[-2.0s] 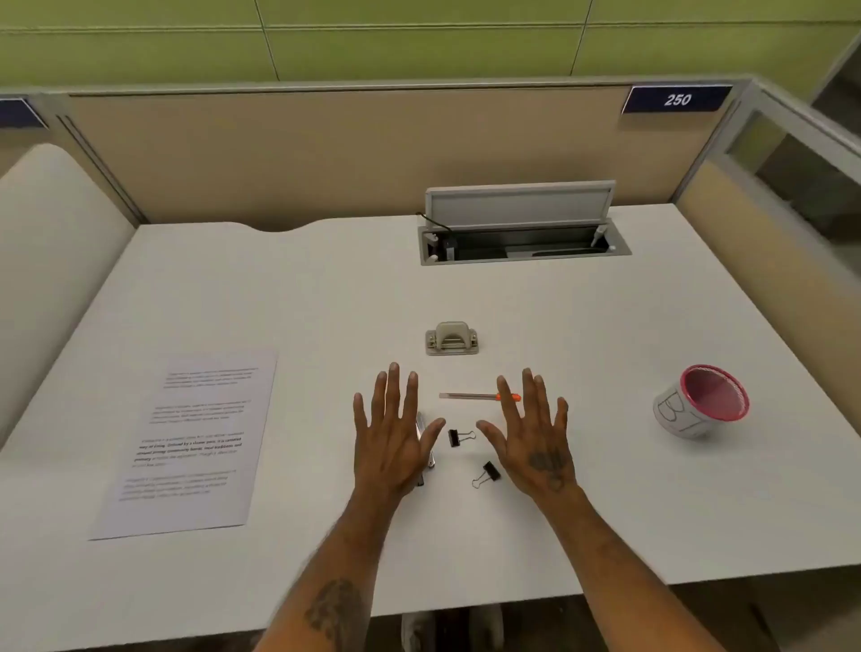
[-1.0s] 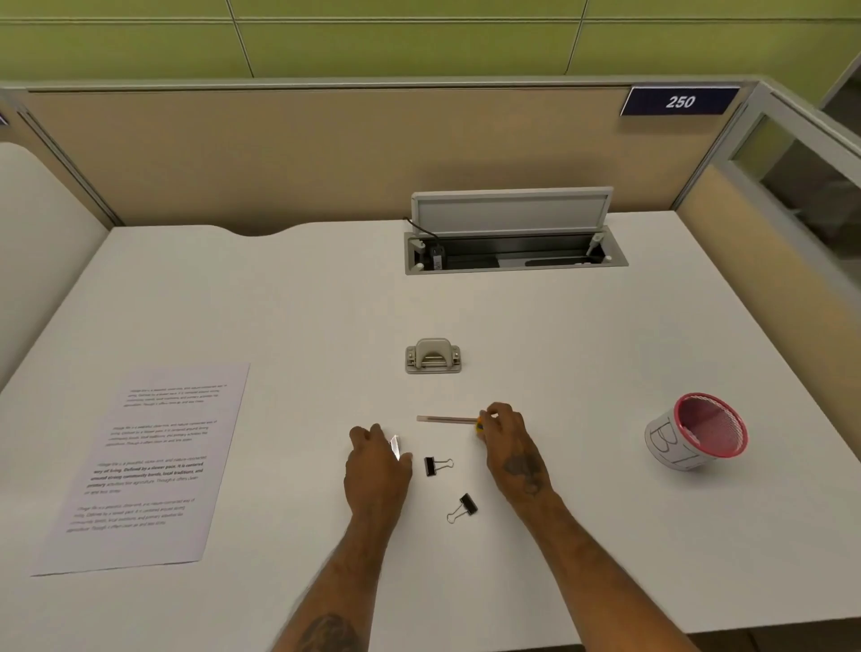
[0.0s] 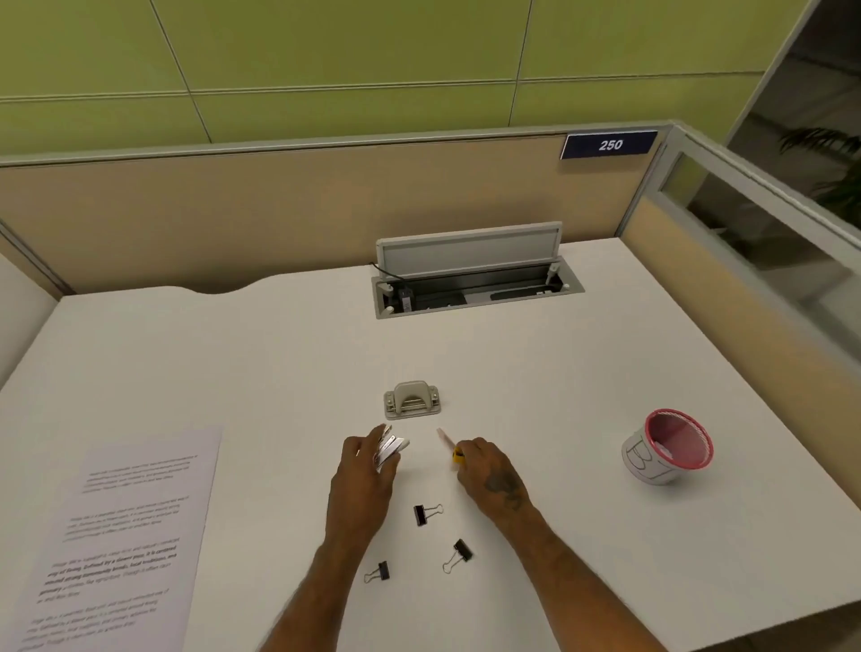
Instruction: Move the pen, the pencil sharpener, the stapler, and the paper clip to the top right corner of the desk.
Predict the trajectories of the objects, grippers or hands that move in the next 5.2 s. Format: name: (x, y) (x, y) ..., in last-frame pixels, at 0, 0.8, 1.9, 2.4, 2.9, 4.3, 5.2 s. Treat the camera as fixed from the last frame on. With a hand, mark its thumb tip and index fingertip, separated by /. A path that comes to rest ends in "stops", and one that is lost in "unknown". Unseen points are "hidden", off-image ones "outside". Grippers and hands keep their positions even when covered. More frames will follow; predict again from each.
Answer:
pen with orange cap: (449, 444) (603, 344) (612, 369) stops
yellow pencil sharpener: (457, 457) (612, 351) (620, 354) stops
small silver stapler: (390, 445) (560, 356) (587, 356) (582, 363) stops
black binder clip: (425, 514) (425, 514) (425, 514) (425, 514) (425, 514) (440, 483) (563, 346)
black binder clip: (460, 553) (460, 553) (460, 553) (460, 553) (453, 557) (511, 468) (642, 365)
black binder clip: (381, 571) hidden hidden hidden hidden (423, 478) (551, 339)
left hand: (393, 452)/(383, 424) (560, 364)/(547, 349) (586, 360)/(562, 344) (450, 430)/(433, 414) (405, 577)/(395, 532) (429, 494)/(436, 484) (553, 355)/(556, 348)
right hand: (470, 485)/(467, 476) (618, 354)/(615, 353) (635, 349)/(631, 341) (471, 419)/(469, 410) (441, 561)/(438, 527) (511, 473)/(513, 467) (640, 375)/(640, 365)

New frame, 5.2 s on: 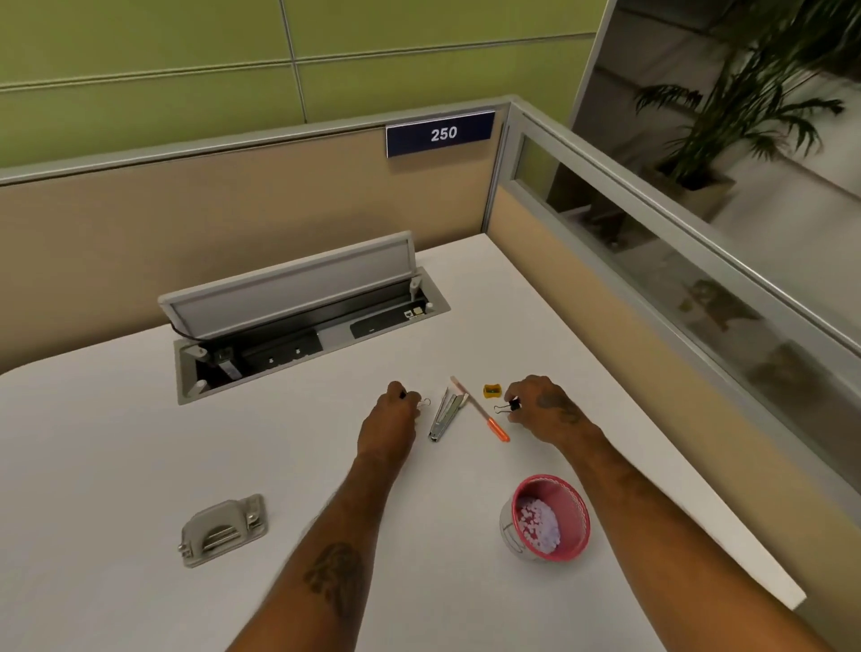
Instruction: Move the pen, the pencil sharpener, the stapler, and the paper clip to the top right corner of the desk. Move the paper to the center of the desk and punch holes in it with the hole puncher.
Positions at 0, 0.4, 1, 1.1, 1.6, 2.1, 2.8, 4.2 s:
left hand: (408, 413)/(413, 400) (415, 406)/(418, 396) (349, 452)/(329, 397) (311, 480)/(288, 419) outside/(8, 609) outside outside outside
right hand: (509, 417)/(510, 402) (499, 422)/(498, 407) (386, 425)/(411, 369) (344, 454)/(381, 386) (134, 649)/(203, 520) outside outside outside

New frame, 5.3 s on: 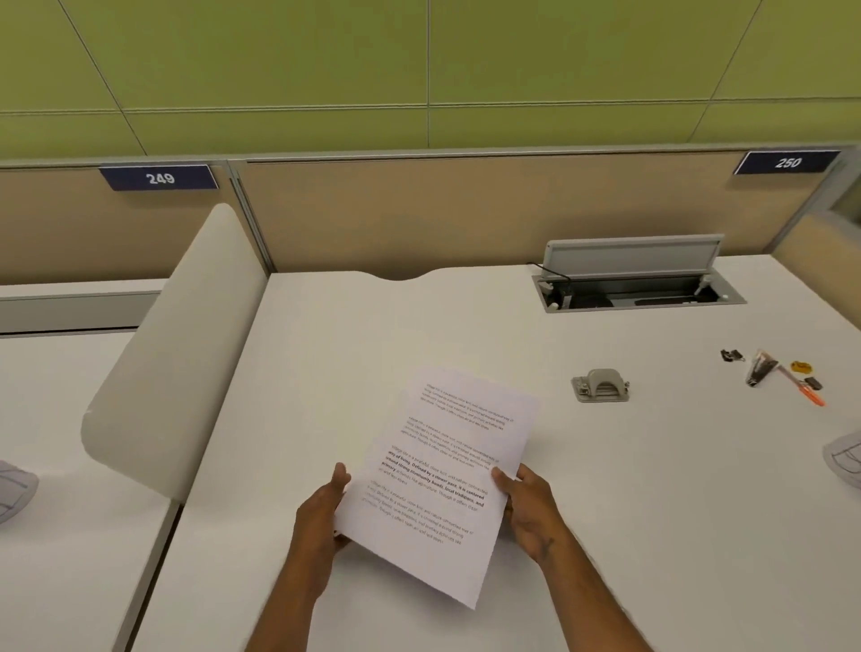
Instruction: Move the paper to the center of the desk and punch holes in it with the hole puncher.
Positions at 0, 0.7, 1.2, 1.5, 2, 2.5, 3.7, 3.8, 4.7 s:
printed white paper sheets: (439, 477) (576, 492) (657, 526) (648, 503) (630, 459) (630, 456) (630, 451) (629, 451) (621, 450)
left hand: (344, 468)/(358, 482) (530, 515)/(510, 503) (596, 521)/(577, 514) (562, 480)/(558, 483) (543, 439)/(552, 453) (541, 435)/(550, 443) (544, 428)/(546, 435) (544, 427)/(548, 433) (606, 383)/(611, 360)
right hand: (493, 474)/(487, 464) (650, 500)/(643, 484) (735, 488)/(716, 495) (725, 477)/(713, 486) (703, 443)/(696, 448) (700, 441)/(692, 447) (701, 432)/(696, 421) (699, 432)/(695, 423) (696, 426)/(692, 417)

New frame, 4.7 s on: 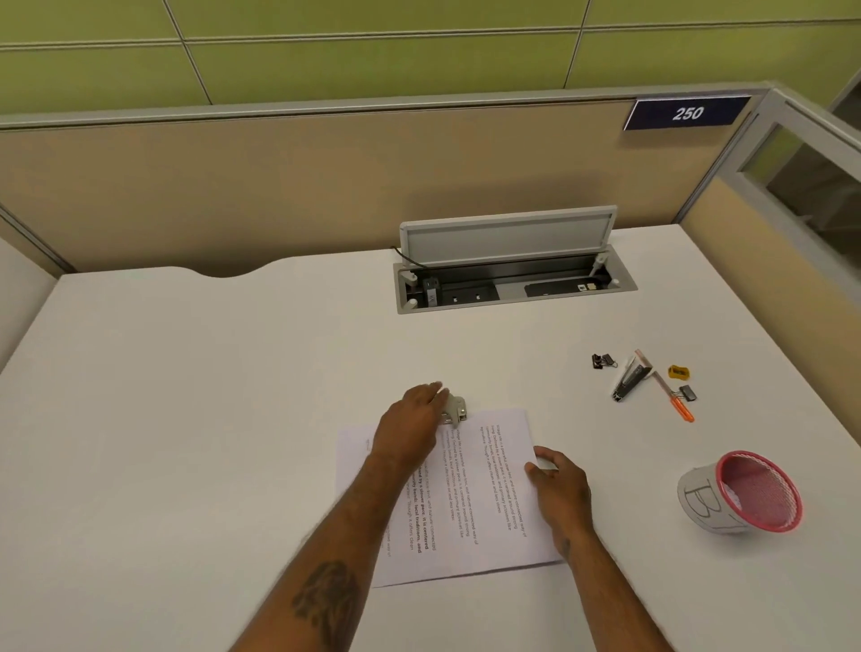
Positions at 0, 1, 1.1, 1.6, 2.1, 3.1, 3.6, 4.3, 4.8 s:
left hand: (432, 415)/(444, 383) (437, 418)/(429, 377) (424, 440)/(402, 397) (418, 489)/(389, 443) (419, 491)/(391, 449) (420, 490)/(392, 449) (421, 493)/(393, 448) (420, 487)/(388, 443) (409, 495)/(341, 486)
right hand: (534, 463)/(536, 448) (533, 455)/(537, 443) (532, 456)/(537, 445) (532, 459)/(536, 448) (465, 442)/(487, 407) (392, 433)/(427, 394) (392, 430)/(428, 390) (503, 458)/(535, 445) (508, 473)/(546, 462)

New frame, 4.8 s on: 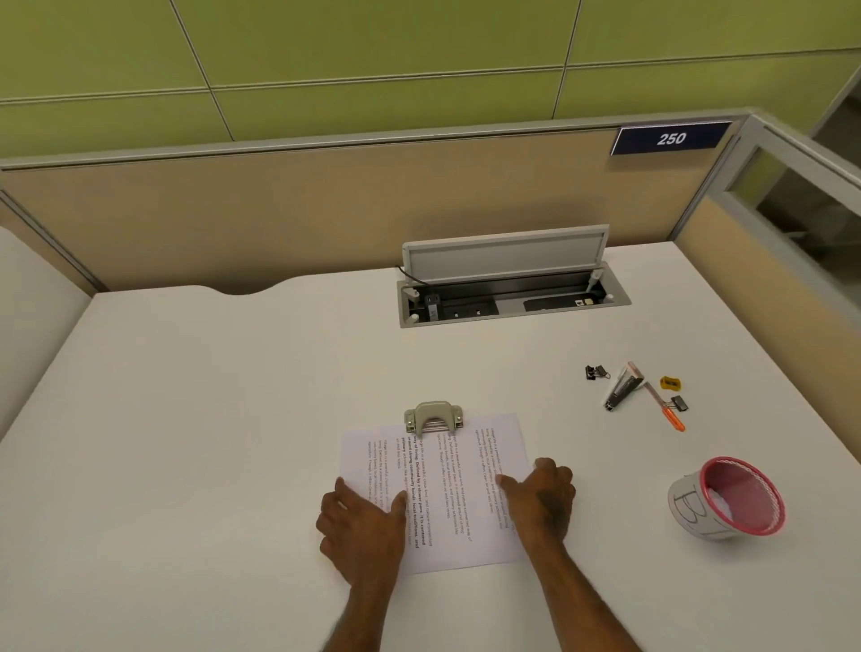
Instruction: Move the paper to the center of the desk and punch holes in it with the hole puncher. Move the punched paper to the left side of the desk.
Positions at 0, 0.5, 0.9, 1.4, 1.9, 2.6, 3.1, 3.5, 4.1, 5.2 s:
printed white paper sheets: (437, 493) (439, 495) (438, 494) (441, 494) (438, 514) (406, 569) (412, 583) (421, 573) (404, 562) (413, 604)
left hand: (406, 497)/(343, 488) (406, 495)/(335, 485) (400, 492)/(339, 486) (350, 472)/(338, 478) (342, 496)/(336, 493) (301, 593)/(311, 588) (327, 649)/(331, 634) outside/(339, 638) (347, 531)/(356, 528) (326, 628)/(344, 602)
right hand: (501, 478)/(538, 468) (501, 476)/(531, 471) (503, 474)/(518, 475) (523, 468)/(519, 479) (523, 492)/(519, 492) (526, 514)/(514, 519) (469, 596)/(467, 563) (469, 578)/(465, 547) (449, 561)/(445, 525) (507, 597)/(503, 590)

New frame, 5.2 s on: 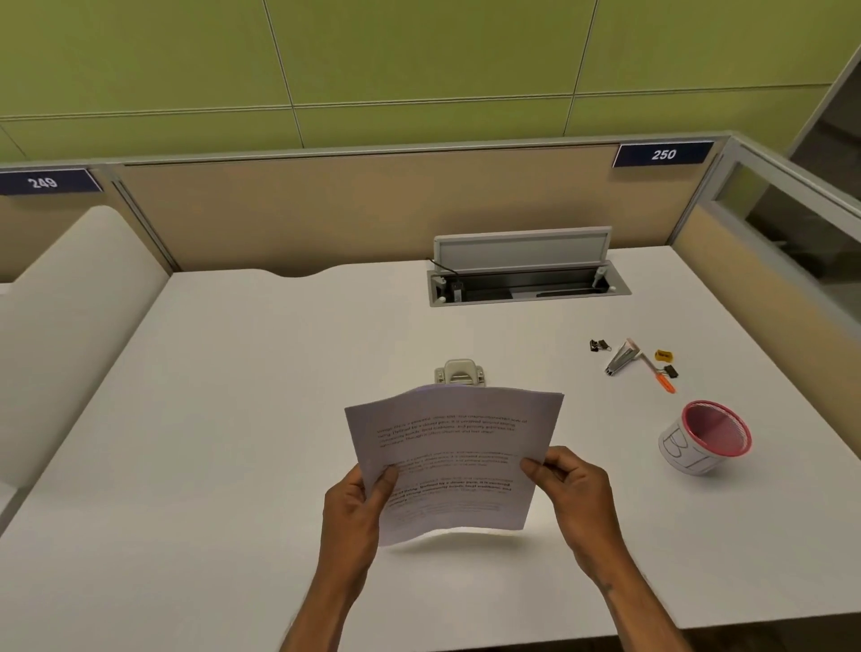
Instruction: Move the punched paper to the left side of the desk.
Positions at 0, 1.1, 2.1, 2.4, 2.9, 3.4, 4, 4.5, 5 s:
printed white paper sheets: (453, 461) (460, 474) (459, 467) (465, 441) (469, 442) (384, 450) (233, 474) (223, 481) (218, 482)
left hand: (391, 469)/(403, 457) (407, 475)/(408, 462) (403, 477)/(409, 463) (400, 447)/(407, 438) (394, 425)/(405, 411) (309, 438)/(319, 426) (167, 461)/(171, 455) (159, 471)/(161, 468) (151, 472)/(155, 467)
right hand: (523, 464)/(520, 455) (521, 475)/(522, 470) (518, 473)/(513, 454) (525, 444)/(519, 443) (532, 421)/(520, 406) (448, 419)/(435, 410) (301, 453)/(285, 464) (289, 453)/(286, 466) (283, 453)/(287, 453)

